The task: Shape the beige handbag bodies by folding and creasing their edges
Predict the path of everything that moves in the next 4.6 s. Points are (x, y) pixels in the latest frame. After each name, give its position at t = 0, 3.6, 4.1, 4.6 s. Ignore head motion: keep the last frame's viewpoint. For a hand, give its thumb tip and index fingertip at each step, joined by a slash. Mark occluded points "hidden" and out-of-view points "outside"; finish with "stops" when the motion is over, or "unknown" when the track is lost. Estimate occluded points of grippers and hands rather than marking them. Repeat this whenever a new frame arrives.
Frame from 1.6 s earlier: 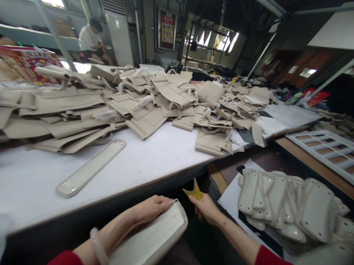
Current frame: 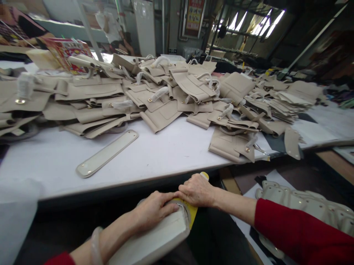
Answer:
yellow notched scraper tool: (191, 202) (90, 227) (89, 228) (99, 232)
right hand: (175, 194)/(186, 194) (50, 262)/(85, 231) outside/(85, 232) (57, 255)/(92, 232)

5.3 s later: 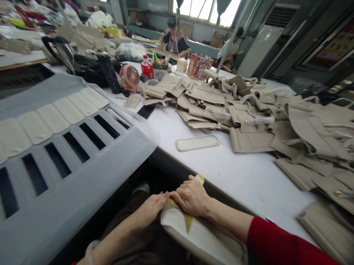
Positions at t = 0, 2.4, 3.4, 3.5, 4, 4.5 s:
beige handbag body: (199, 237) (202, 230) (214, 239) (205, 235) (206, 232) (206, 229)
yellow notched scraper tool: (188, 208) (161, 237) (184, 243) (213, 242) (258, 184) (263, 188)
left hand: (172, 193)/(181, 198) (166, 179)/(175, 183) (190, 187)/(187, 200) (178, 182)/(187, 187) (189, 215)/(194, 191) (189, 225)/(204, 209)
right hand: (172, 193)/(181, 200) (165, 224)/(147, 228) (186, 235)/(165, 260) (218, 223)/(198, 242) (256, 194)/(257, 185) (211, 238)/(224, 207)

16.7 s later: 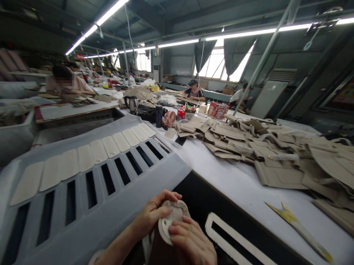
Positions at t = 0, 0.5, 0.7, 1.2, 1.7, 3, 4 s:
beige handbag body: (163, 247) (175, 232) (172, 236) (184, 222) (184, 217) (171, 224) (171, 228)
oblong beige studded base panel: (173, 221) (172, 226) (171, 228) (169, 233) (173, 231) (171, 222) (170, 223)
left hand: (171, 210)/(176, 205) (167, 202)/(175, 201) (166, 202)/(172, 200) (154, 206)/(170, 199) (174, 203)/(171, 194) (168, 198)/(171, 190) (167, 211)/(164, 197)

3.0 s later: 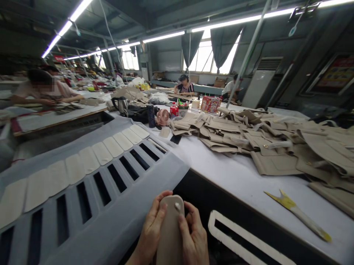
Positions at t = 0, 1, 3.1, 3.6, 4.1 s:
beige handbag body: (171, 232) (171, 235) (184, 220) (193, 208) (195, 209)
oblong beige studded base panel: (170, 230) (170, 230) (171, 235) (178, 229) (188, 229)
left hand: (166, 204)/(168, 194) (166, 218)/(163, 201) (160, 207)/(161, 195) (167, 205)/(171, 189) (191, 225)/(183, 200)

